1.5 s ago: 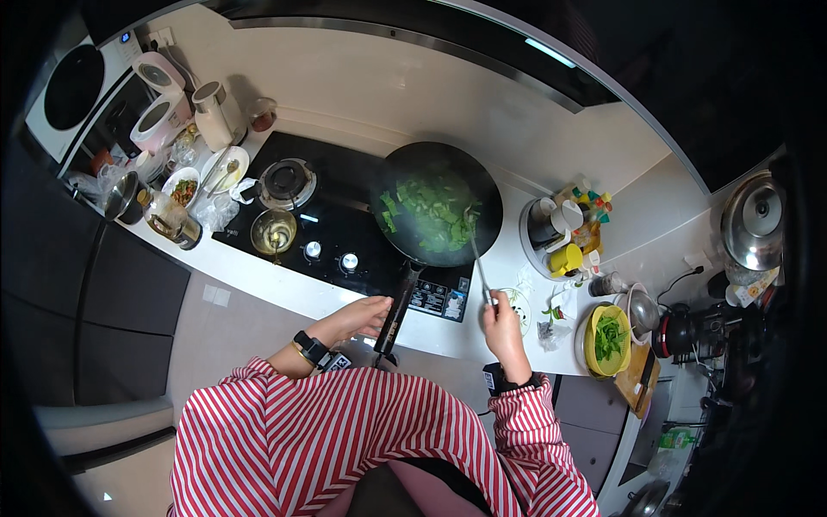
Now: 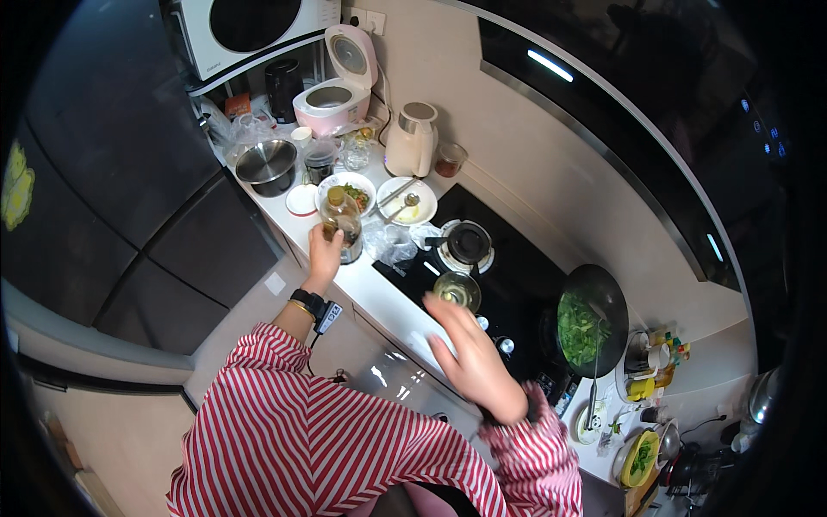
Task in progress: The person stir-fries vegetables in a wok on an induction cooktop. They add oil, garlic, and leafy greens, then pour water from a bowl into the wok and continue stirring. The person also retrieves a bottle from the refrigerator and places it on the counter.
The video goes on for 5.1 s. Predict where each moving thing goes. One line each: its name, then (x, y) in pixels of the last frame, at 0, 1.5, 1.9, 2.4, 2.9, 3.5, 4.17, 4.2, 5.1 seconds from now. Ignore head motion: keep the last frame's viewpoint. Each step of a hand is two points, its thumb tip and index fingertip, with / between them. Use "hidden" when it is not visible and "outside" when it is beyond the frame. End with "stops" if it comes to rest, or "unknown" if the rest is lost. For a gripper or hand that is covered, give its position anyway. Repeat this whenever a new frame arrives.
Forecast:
sauce bottle with gold cap: (342, 225) (42, 226) (26, 224) (46, 171) (100, 126) (112, 143) hidden hidden hidden
dark grey refrigerator door: (116, 174) (152, 100) (161, 79) (169, 38) (243, 47) (209, 97) (151, 155) stops
left hand: (339, 233)/(327, 225) (67, 267)/(73, 270) (42, 253)/(47, 258) (43, 183)/(45, 184) (79, 114)/(83, 112) (105, 121)/(111, 120) (88, 231)/(94, 216) (90, 226)/(95, 212) (300, 241)/(311, 234)
right hand: (432, 342)/(433, 308) (179, 204)/(180, 227) (197, 214)/(204, 242) (199, 255)/(210, 227) (213, 247)/(223, 221) (182, 250)/(200, 219) (212, 249)/(226, 239) (228, 248)/(241, 245) (391, 264)/(391, 261)

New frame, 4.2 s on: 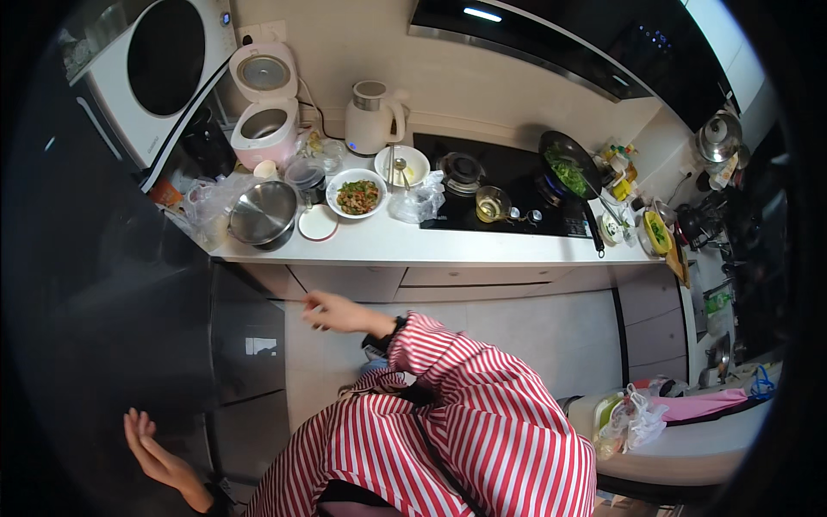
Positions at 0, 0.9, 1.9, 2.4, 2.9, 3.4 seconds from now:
crumpled clear plastic bag: (416, 200) (412, 219) (471, 247) (489, 249) stops
left hand: (140, 440)/(127, 419) (367, 251)/(370, 239) (475, 240)/(475, 248) (473, 232)/(479, 243) stops
right hand: (303, 316)/(303, 305) (424, 225)/(422, 223) (508, 235)/(507, 226) (512, 247)/(509, 232) (517, 240)/(513, 228) (533, 224)/(526, 221)

